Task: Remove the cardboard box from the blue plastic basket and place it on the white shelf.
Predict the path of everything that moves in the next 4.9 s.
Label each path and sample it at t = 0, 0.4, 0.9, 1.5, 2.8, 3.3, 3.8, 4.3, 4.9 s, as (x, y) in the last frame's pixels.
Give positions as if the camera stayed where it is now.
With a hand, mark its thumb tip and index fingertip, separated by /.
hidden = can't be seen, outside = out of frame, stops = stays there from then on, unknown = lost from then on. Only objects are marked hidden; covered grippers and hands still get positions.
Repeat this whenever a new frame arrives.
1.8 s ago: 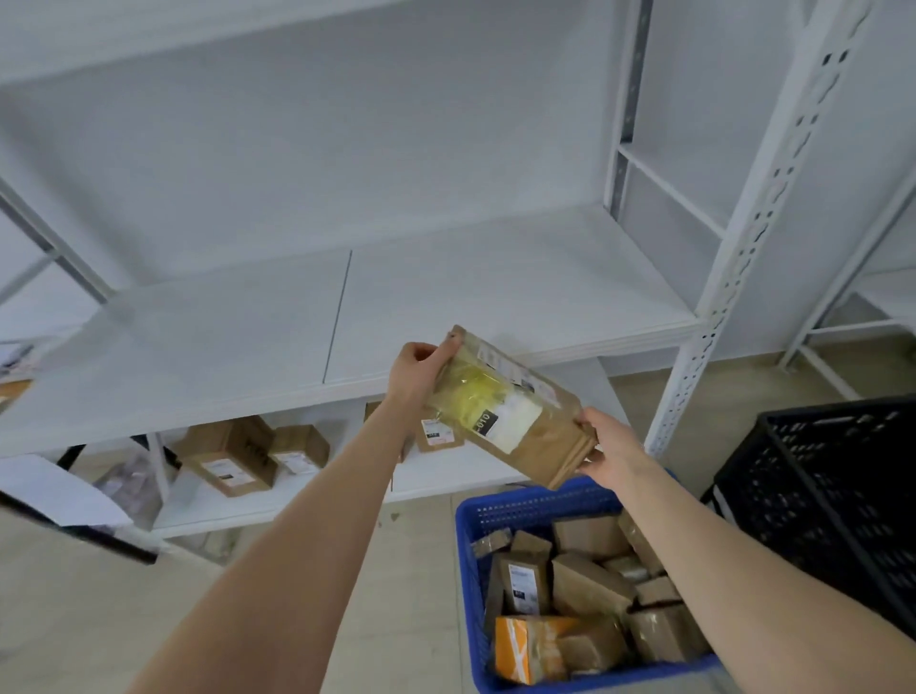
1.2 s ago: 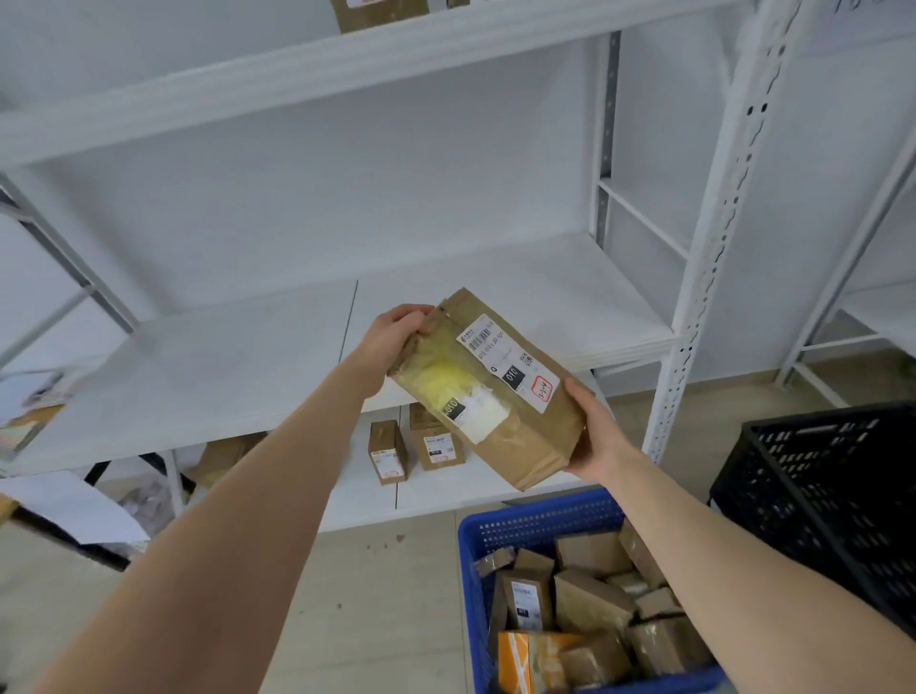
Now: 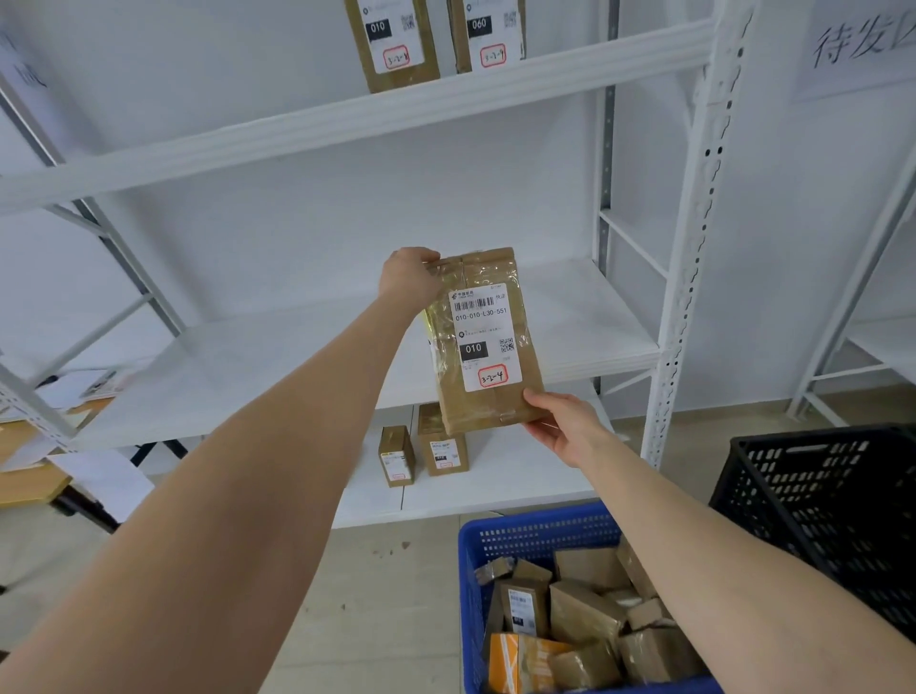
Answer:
taped cardboard box with yellow patch: (482, 341) (444, 306) (256, 206) (17, 34) (73, 42) (72, 48) (81, 49) (87, 49) (117, 51)
left hand: (435, 278)/(435, 252) (409, 232)/(390, 208) (211, 140)/(197, 87) outside outside (58, 4)/outside (63, 4)/outside (75, 8)/outside (105, 12)/outside
right hand: (520, 396)/(531, 398) (481, 362)/(492, 361) (324, 268)/(349, 273) (138, 120)/(190, 119) (166, 113)/(198, 95) (144, 101)/(123, 35) (138, 110)/(123, 66) (132, 107)/(127, 67) (148, 99)/(157, 75)

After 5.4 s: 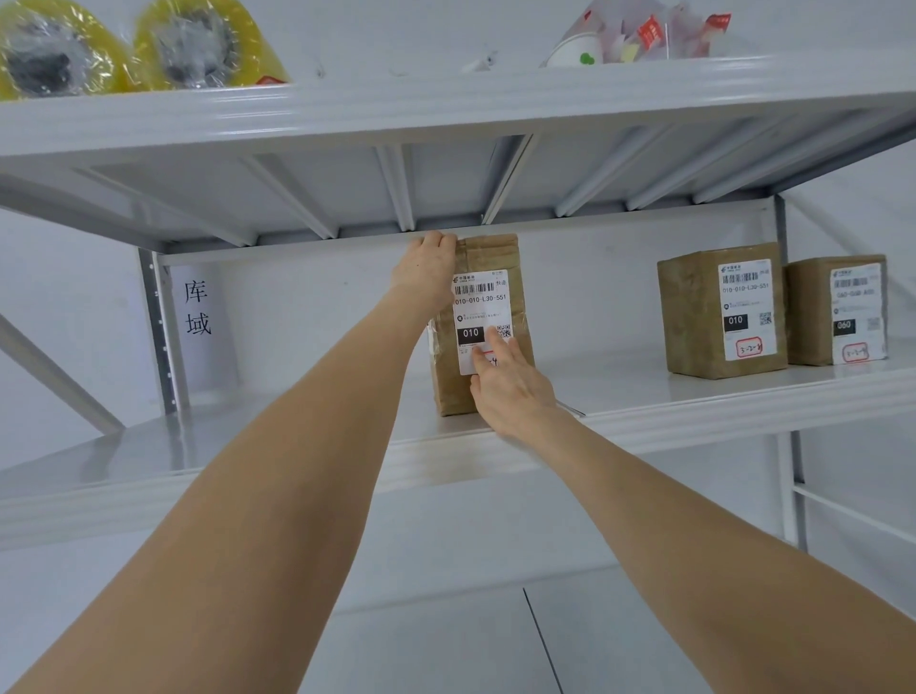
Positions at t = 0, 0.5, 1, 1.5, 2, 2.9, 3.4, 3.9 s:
taped cardboard box with yellow patch: (479, 323) (478, 322) (484, 395) stops
left hand: (446, 285)/(448, 234) (447, 299)/(454, 249) (530, 477)/(539, 430) outside outside outside outside outside
right hand: (476, 369)/(476, 345) (486, 382)/(485, 353) (574, 503)/(574, 456) outside outside outside outside outside

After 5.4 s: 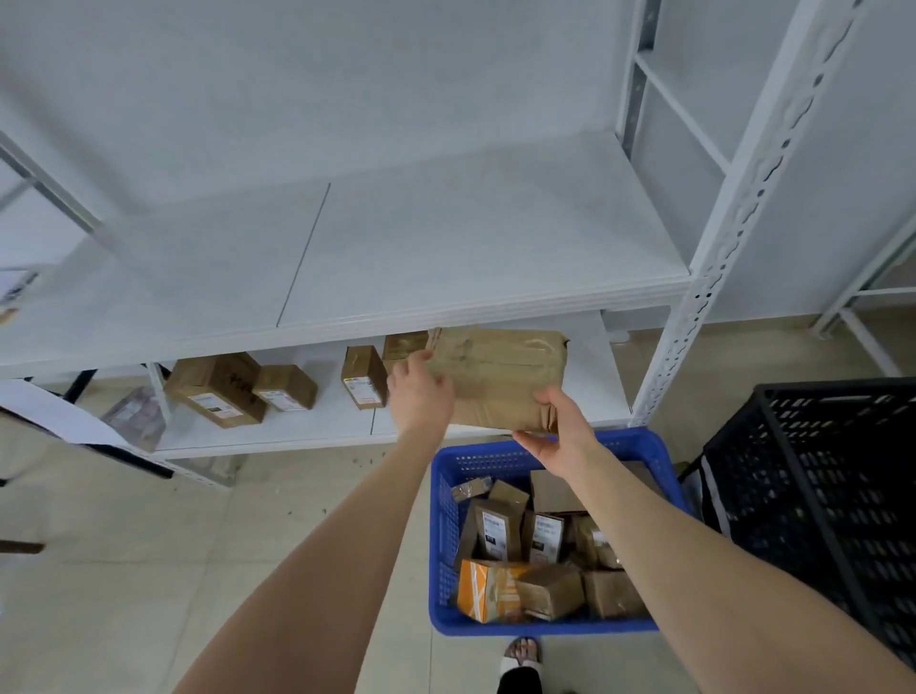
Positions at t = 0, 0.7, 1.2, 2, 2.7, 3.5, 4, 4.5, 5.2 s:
narrow cardboard box with long white label: (495, 378) (503, 354) (541, 343) (457, 392) (388, 353) (222, 205) outside hidden outside
left hand: (442, 373)/(429, 352) (470, 344)/(470, 331) (528, 357)/(516, 336) (422, 400)/(458, 319) (343, 297)/(345, 263) (135, 81)/(138, 34) unknown
right hand: (526, 398)/(531, 399) (549, 359)/(559, 369) (558, 373)/(548, 387) (492, 435)/(509, 357) (426, 419)/(437, 390) (272, 306)/(314, 277) outside outside outside

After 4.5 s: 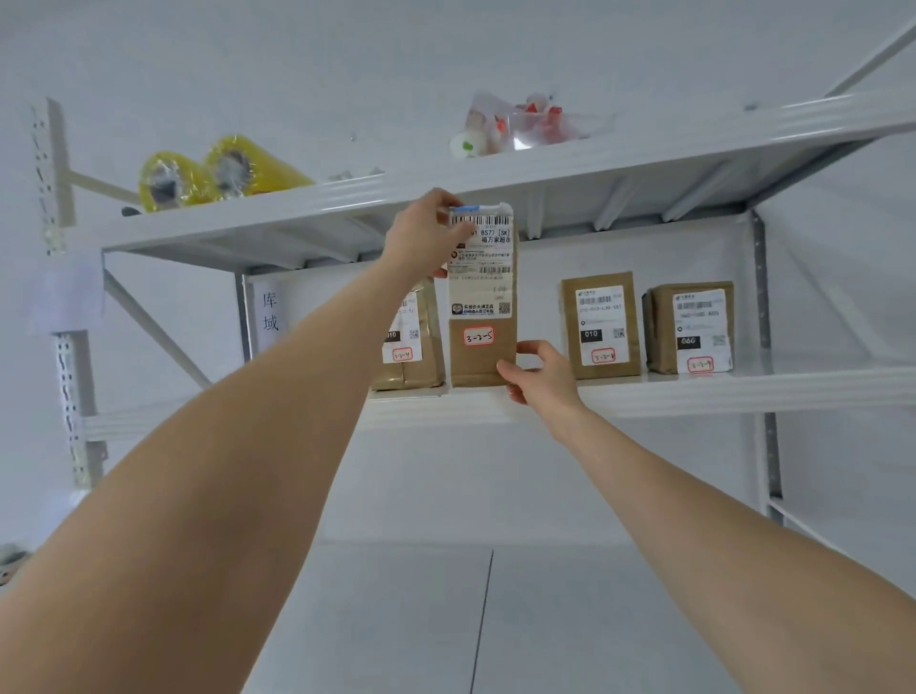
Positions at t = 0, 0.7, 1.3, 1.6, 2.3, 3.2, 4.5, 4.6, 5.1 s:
narrow cardboard box with long white label: (482, 296) (470, 324) (468, 329) (468, 329) (470, 330) (469, 329) (468, 363) stops
left hand: (471, 224)/(461, 209) (441, 287)/(440, 260) (446, 287)/(455, 253) (441, 286)/(460, 255) (443, 289)/(465, 258) (443, 299)/(463, 259) outside/(681, 642) outside outside
right hand: (499, 363)/(514, 349) (466, 377)/(490, 363) (462, 368)/(473, 317) (477, 380)/(452, 330) (466, 367)/(461, 332) (476, 373)/(461, 336) outside/(730, 692) outside outside

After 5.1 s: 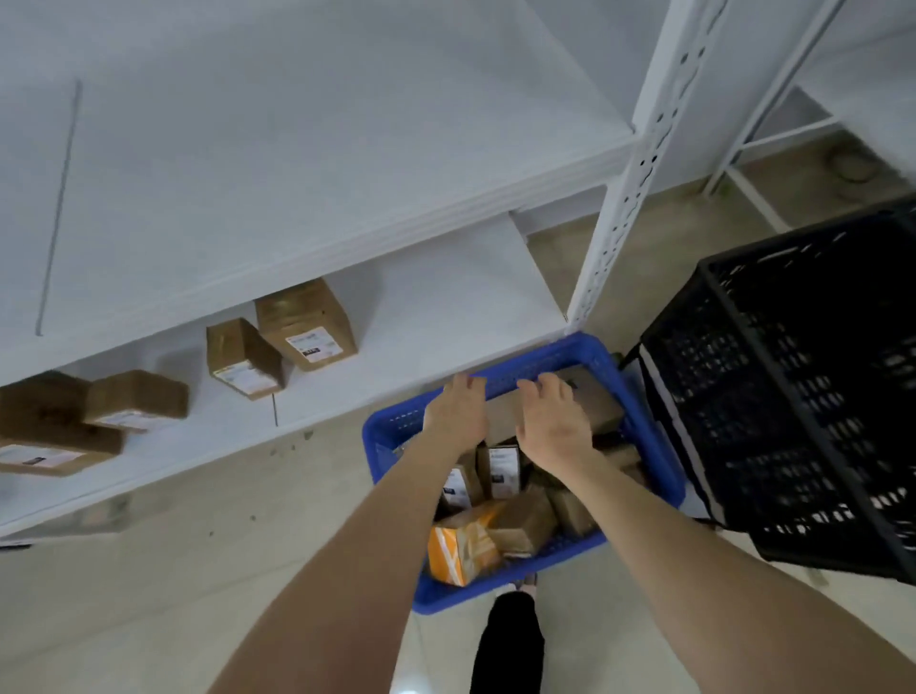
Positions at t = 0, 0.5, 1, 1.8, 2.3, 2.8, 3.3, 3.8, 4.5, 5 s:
flat cardboard box with 060 label: (590, 398) (590, 398) (578, 397) (529, 371) (493, 281) (488, 171) (445, 140) (219, 331) outside outside
left hand: (477, 415)/(478, 377) (553, 420)/(543, 405) (582, 415)/(575, 429) (535, 411)/(496, 372) (432, 324)/(420, 247) (470, 119)/(386, 99) outside outside outside outside
right hand: (520, 422)/(525, 376) (579, 433)/(586, 401) (586, 440)/(589, 409) (573, 344)/(564, 368) (575, 268)/(563, 289) (643, 214)/(608, 230) (626, 239)/(607, 219) (277, 409)/(317, 403) outside outside

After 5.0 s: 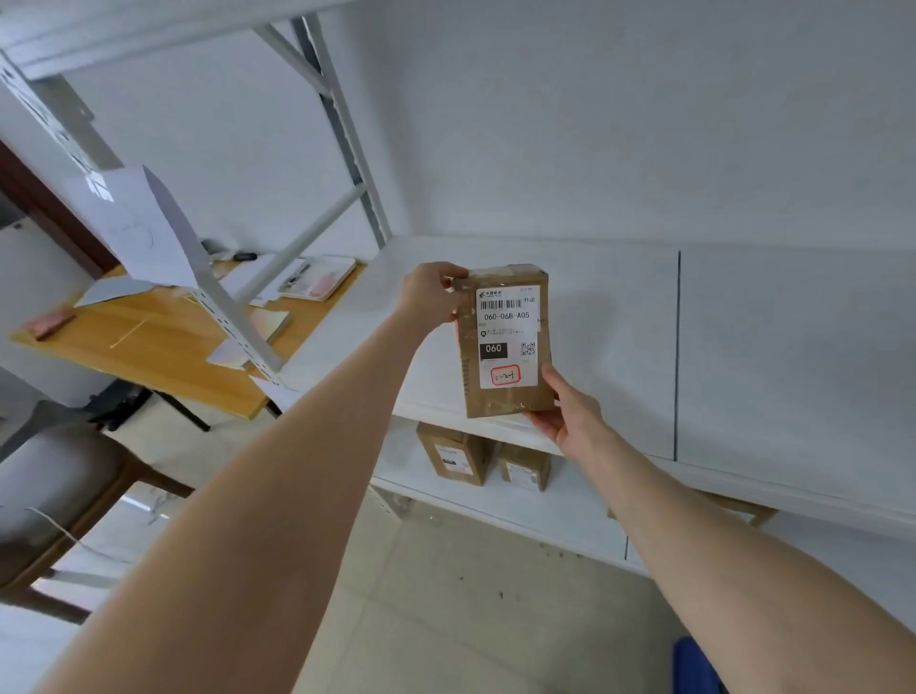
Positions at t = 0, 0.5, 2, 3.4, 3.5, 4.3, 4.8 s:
flat cardboard box with 060 label: (504, 341) (441, 301) outside outside outside outside outside
left hand: (462, 301)/(466, 278) (411, 251)/(422, 233) outside outside outside outside outside
right hand: (536, 367)/(536, 389) (457, 332)/(464, 351) outside outside outside outside outside

